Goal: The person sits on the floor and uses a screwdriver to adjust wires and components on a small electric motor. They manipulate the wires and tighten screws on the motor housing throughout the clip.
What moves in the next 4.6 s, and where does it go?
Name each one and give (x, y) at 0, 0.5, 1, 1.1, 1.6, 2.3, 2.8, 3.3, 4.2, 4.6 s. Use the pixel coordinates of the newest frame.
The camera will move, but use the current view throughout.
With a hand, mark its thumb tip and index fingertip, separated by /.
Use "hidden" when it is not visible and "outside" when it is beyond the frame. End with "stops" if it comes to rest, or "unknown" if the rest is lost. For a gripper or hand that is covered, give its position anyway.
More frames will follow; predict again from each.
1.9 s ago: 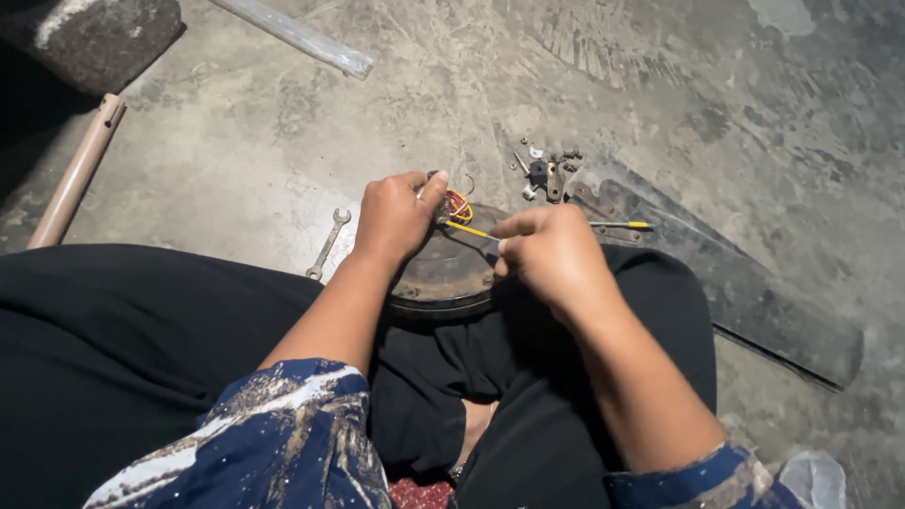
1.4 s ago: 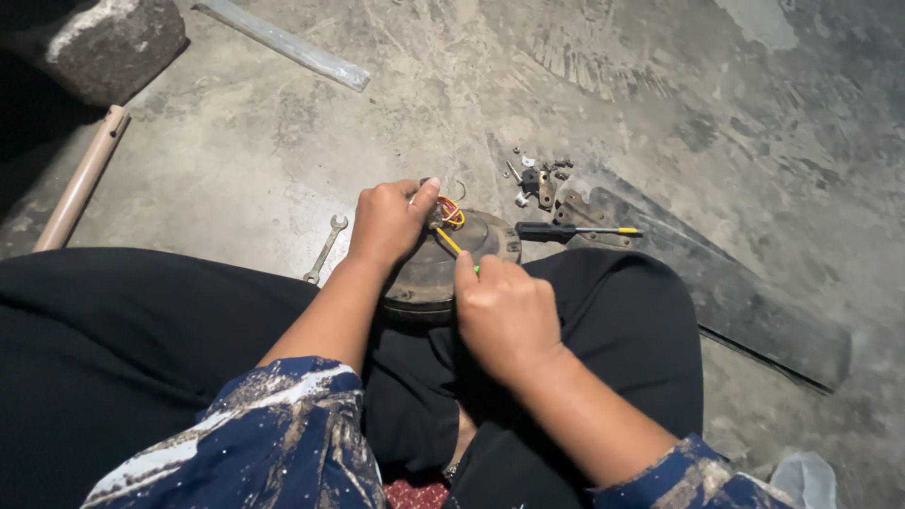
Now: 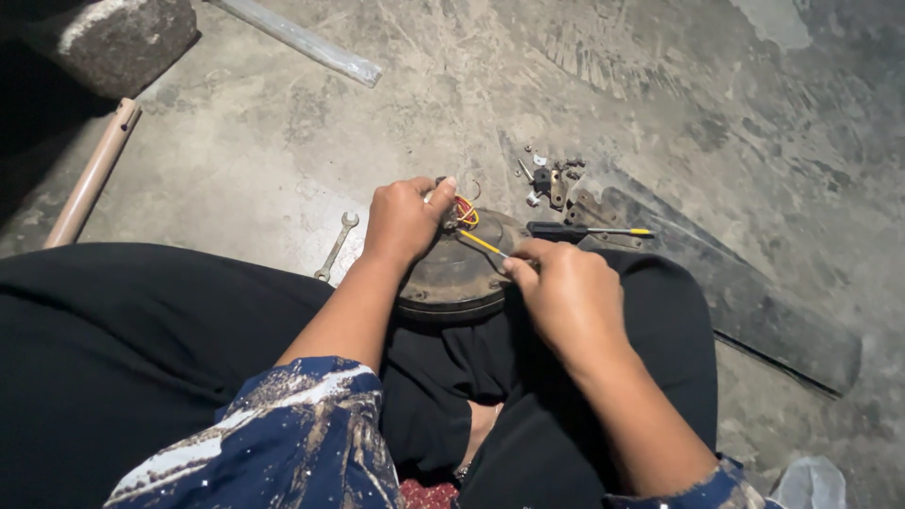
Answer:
right hand: (512, 266)/(521, 258) (529, 278)/(511, 250) (529, 274)/(511, 248) (528, 272)/(510, 247) (526, 272)/(510, 248) (516, 262)/(517, 232) (509, 271)/(511, 272) (491, 274)/(490, 273) (512, 282)/(497, 250) (498, 283)/(494, 259)

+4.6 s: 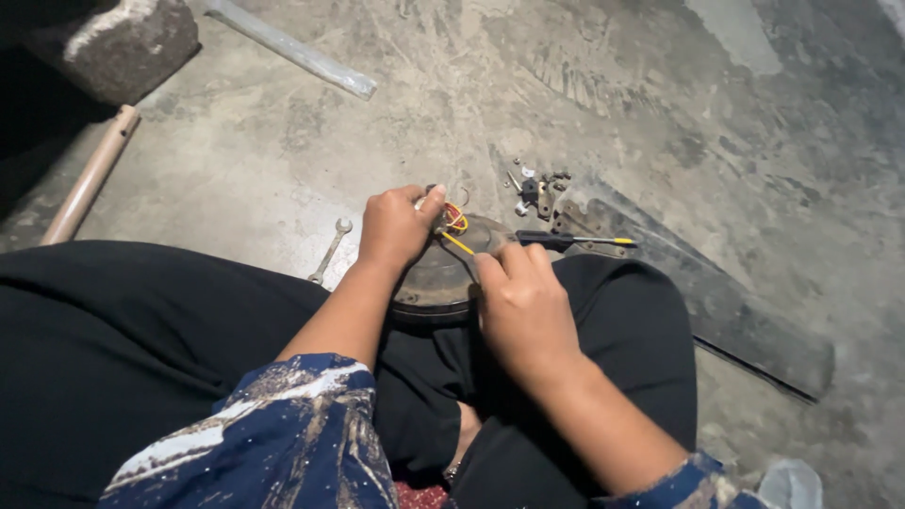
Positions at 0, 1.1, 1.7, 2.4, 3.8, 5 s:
green-handled screwdriver with yellow shaft: (472, 253) (483, 253) (481, 257) (477, 257) (476, 248) (459, 199)
right hand: (485, 284)/(481, 260) (502, 255)/(505, 270) (494, 276)/(503, 282) (493, 278)/(486, 258) (501, 268)/(484, 245) (450, 237)/(457, 208)

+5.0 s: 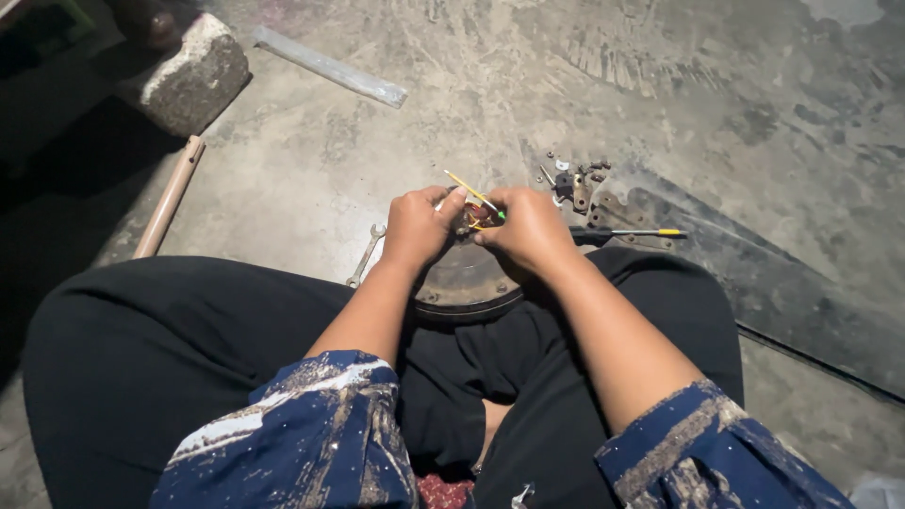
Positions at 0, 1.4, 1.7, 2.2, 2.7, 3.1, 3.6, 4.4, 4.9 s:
green-handled screwdriver with yellow shaft: (485, 202) (511, 173) (513, 171) (509, 174) (528, 177) (521, 201) (521, 205) (518, 244) (514, 242)
round fan motor with wires: (465, 270) (466, 257) (466, 251) (467, 252) (463, 248) stops
left hand: (462, 192)/(451, 199) (445, 188)/(449, 199) (452, 200)/(450, 187) (449, 215)/(453, 182) (441, 229)/(421, 195) (452, 229)/(433, 188) (463, 261)/(455, 198) (462, 263)/(443, 201) (458, 266)/(436, 199)
right hand: (478, 240)/(484, 211) (493, 188)/(486, 183) (493, 185)/(486, 180) (492, 198)/(484, 176) (515, 204)/(506, 189) (521, 224)/(518, 231) (519, 222)/(525, 217) (540, 259)/(520, 241) (535, 258)/(520, 239)

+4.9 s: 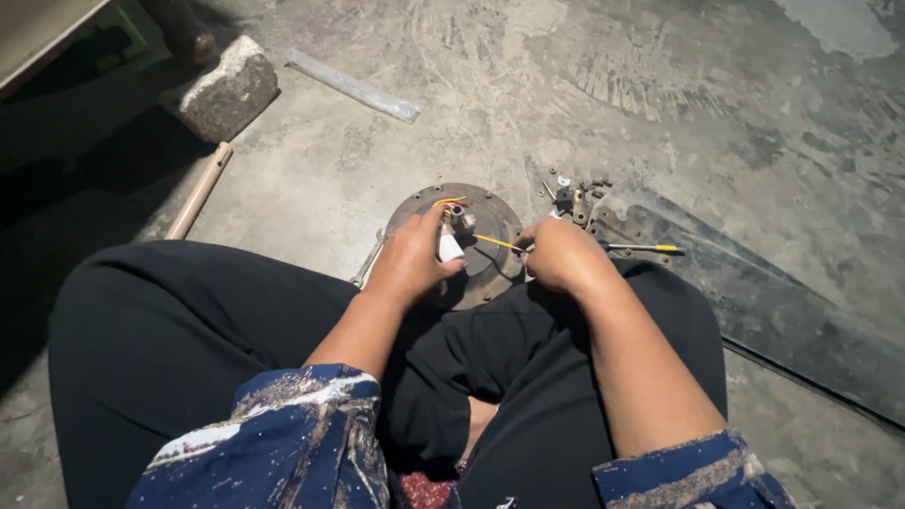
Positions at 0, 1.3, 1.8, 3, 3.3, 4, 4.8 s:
left hand: (459, 266)/(441, 203) (458, 214)/(456, 206) (458, 219)/(455, 211) (477, 251)/(442, 210) (475, 252)/(445, 210) (464, 254)/(448, 208) (463, 255)/(446, 209)

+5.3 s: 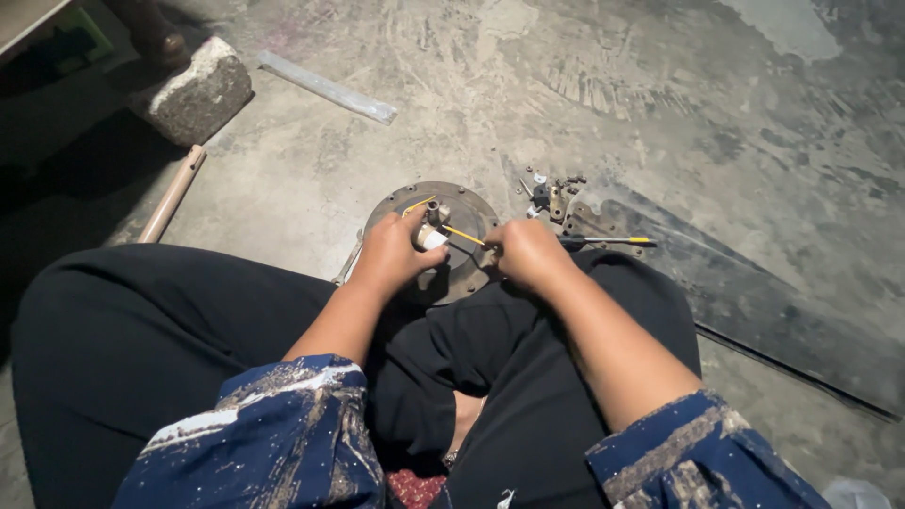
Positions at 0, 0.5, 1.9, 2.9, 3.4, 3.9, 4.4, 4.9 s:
right hand: (505, 258)/(485, 243) (487, 252)/(486, 242) (506, 252)/(507, 231) (493, 260)/(510, 251) (514, 246)/(511, 233) (501, 257)/(501, 239) (494, 249)/(500, 249) (502, 256)/(497, 238)

